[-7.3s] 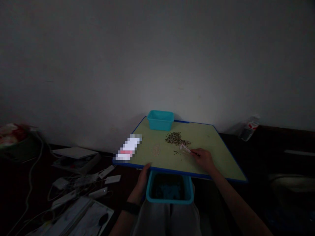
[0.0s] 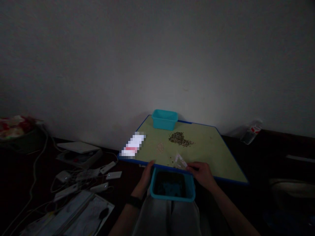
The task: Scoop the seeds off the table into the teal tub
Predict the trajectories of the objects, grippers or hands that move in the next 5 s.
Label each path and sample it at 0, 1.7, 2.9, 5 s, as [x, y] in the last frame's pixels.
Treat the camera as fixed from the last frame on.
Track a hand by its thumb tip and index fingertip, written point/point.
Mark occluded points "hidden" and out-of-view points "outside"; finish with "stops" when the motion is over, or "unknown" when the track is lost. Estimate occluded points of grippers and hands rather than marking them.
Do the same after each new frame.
small clear scraper with red handle: [183, 163] [171, 159] [190, 143] [187, 140]
right hand: [188, 166]/[185, 165] [176, 162]/[173, 162] [194, 146]/[192, 145] [190, 143]/[188, 141]

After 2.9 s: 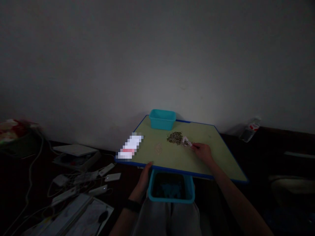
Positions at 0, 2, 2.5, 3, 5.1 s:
small clear scraper with red handle: [188, 143] [186, 139] [184, 141] [183, 141] [182, 143]
right hand: [192, 146]/[191, 145] [189, 143]/[187, 141] [187, 143]/[186, 142] [187, 144]/[185, 143] [186, 146]/[185, 144]

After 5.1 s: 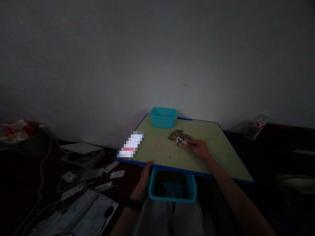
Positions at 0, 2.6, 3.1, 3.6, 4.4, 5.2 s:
small clear scraper with red handle: [183, 142] [184, 142] [184, 143] [183, 144] [189, 148] [182, 160]
right hand: [188, 144]/[186, 142] [188, 145]/[187, 143] [188, 146]/[186, 144] [187, 146]/[186, 145] [194, 152]/[192, 151] [187, 163]/[184, 164]

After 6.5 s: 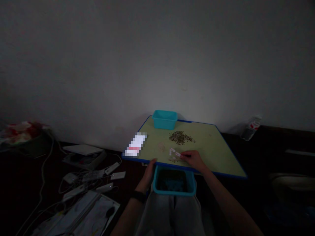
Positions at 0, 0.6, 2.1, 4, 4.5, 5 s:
small clear scraper with red handle: [177, 154] [177, 158] [184, 141] stops
right hand: [181, 156]/[179, 157] [181, 160]/[180, 161] [188, 144]/[186, 143] stops

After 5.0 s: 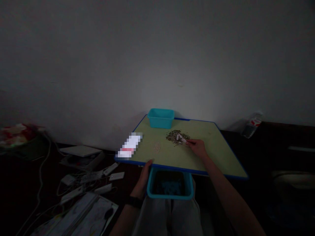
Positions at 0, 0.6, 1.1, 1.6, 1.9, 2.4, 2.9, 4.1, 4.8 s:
small clear scraper with red handle: [183, 140] [182, 141] [182, 142] [181, 142] [181, 143] [180, 145] [179, 146] [177, 159] [191, 152]
right hand: [186, 143]/[185, 141] [186, 144]/[185, 142] [185, 145]/[184, 143] [185, 145]/[184, 144] [185, 146]/[184, 145] [184, 147]/[183, 145] [184, 149]/[182, 147] [181, 163]/[180, 162] [196, 153]/[195, 154]

